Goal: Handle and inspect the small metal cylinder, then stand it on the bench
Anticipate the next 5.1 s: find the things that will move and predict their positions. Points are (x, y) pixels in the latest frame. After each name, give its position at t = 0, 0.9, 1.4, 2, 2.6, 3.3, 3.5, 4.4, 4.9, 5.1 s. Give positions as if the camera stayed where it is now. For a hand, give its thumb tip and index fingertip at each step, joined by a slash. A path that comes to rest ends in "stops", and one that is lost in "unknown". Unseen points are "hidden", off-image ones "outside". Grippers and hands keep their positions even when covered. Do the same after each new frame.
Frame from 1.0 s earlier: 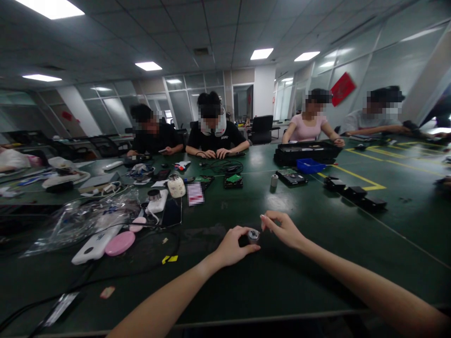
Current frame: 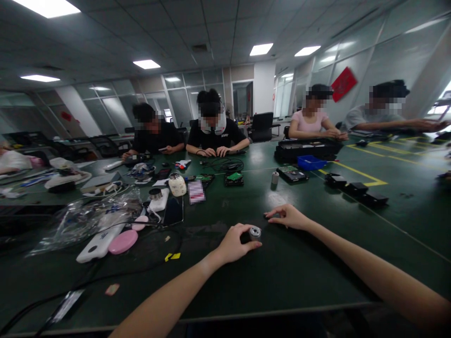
right hand: (270, 222)/(268, 220) (254, 230)/(254, 226) (255, 234)/(250, 230) (269, 223)/(266, 221) (254, 231)/(253, 231) (260, 225)/(253, 217) (254, 232)/(249, 229) (263, 216)/(260, 215) (256, 229)/(252, 227) (255, 230)/(252, 229)

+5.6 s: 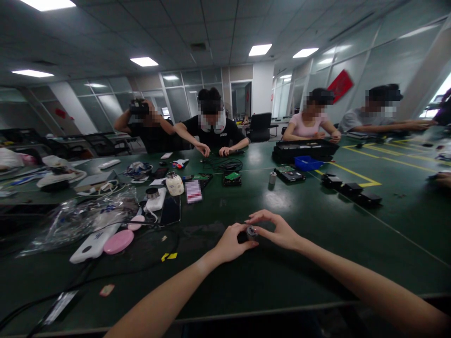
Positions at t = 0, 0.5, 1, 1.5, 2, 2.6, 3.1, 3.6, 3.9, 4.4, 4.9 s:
right hand: (256, 229)/(252, 224) (267, 210)/(267, 210) (265, 212)/(265, 214) (253, 230)/(253, 231) (254, 230)/(247, 224) (270, 214)/(268, 208) (258, 219)/(255, 218) (261, 212)/(260, 224) (251, 233)/(246, 229) (270, 214)/(268, 209) (257, 221)/(252, 218)

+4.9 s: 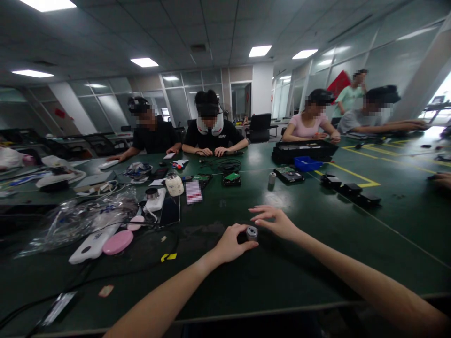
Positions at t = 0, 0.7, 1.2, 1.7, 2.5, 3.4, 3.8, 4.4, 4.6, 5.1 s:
right hand: (256, 222)/(252, 219) (258, 220)/(255, 219) (261, 210)/(258, 207) (262, 213)/(260, 211) (254, 225)/(252, 222) (273, 211)/(272, 207) (268, 209)/(266, 209) (250, 232)/(248, 231) stops

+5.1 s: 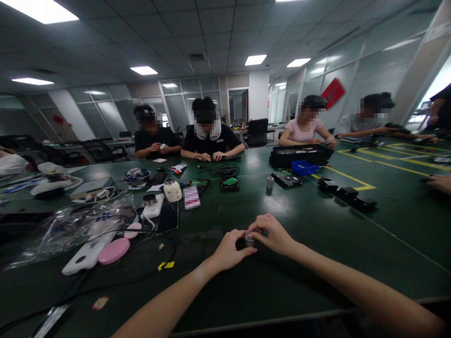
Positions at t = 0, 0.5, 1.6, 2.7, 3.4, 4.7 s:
right hand: (249, 235)/(248, 234) (249, 236)/(249, 234) (258, 217)/(256, 216) (250, 236)/(249, 236) (250, 237)/(244, 234) (251, 234)/(246, 232)

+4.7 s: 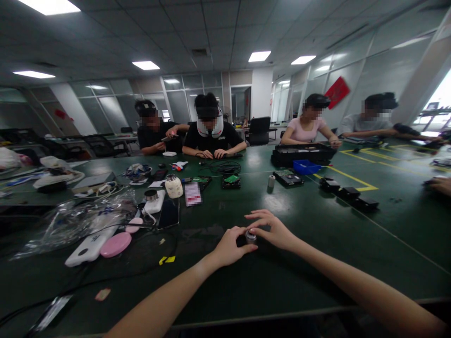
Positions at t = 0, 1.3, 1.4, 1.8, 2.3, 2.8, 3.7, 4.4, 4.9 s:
right hand: (252, 231)/(247, 229) (258, 225)/(249, 228) (260, 218)/(254, 230) (251, 233)/(247, 231) (268, 217)/(266, 213) (257, 222)/(254, 221) (252, 232)/(247, 229) (270, 215)/(268, 210) (253, 226)/(251, 225)

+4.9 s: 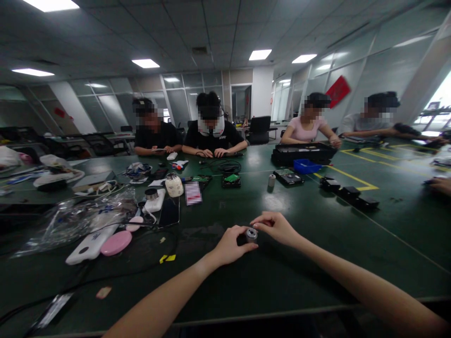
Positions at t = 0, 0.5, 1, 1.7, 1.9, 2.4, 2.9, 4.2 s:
right hand: (254, 225)/(251, 224) (252, 229)/(248, 228) (252, 229)/(254, 232) (255, 218)/(252, 218) (263, 208)/(262, 208) (264, 210)/(263, 210) (250, 231)/(248, 231) (268, 209)/(267, 205)

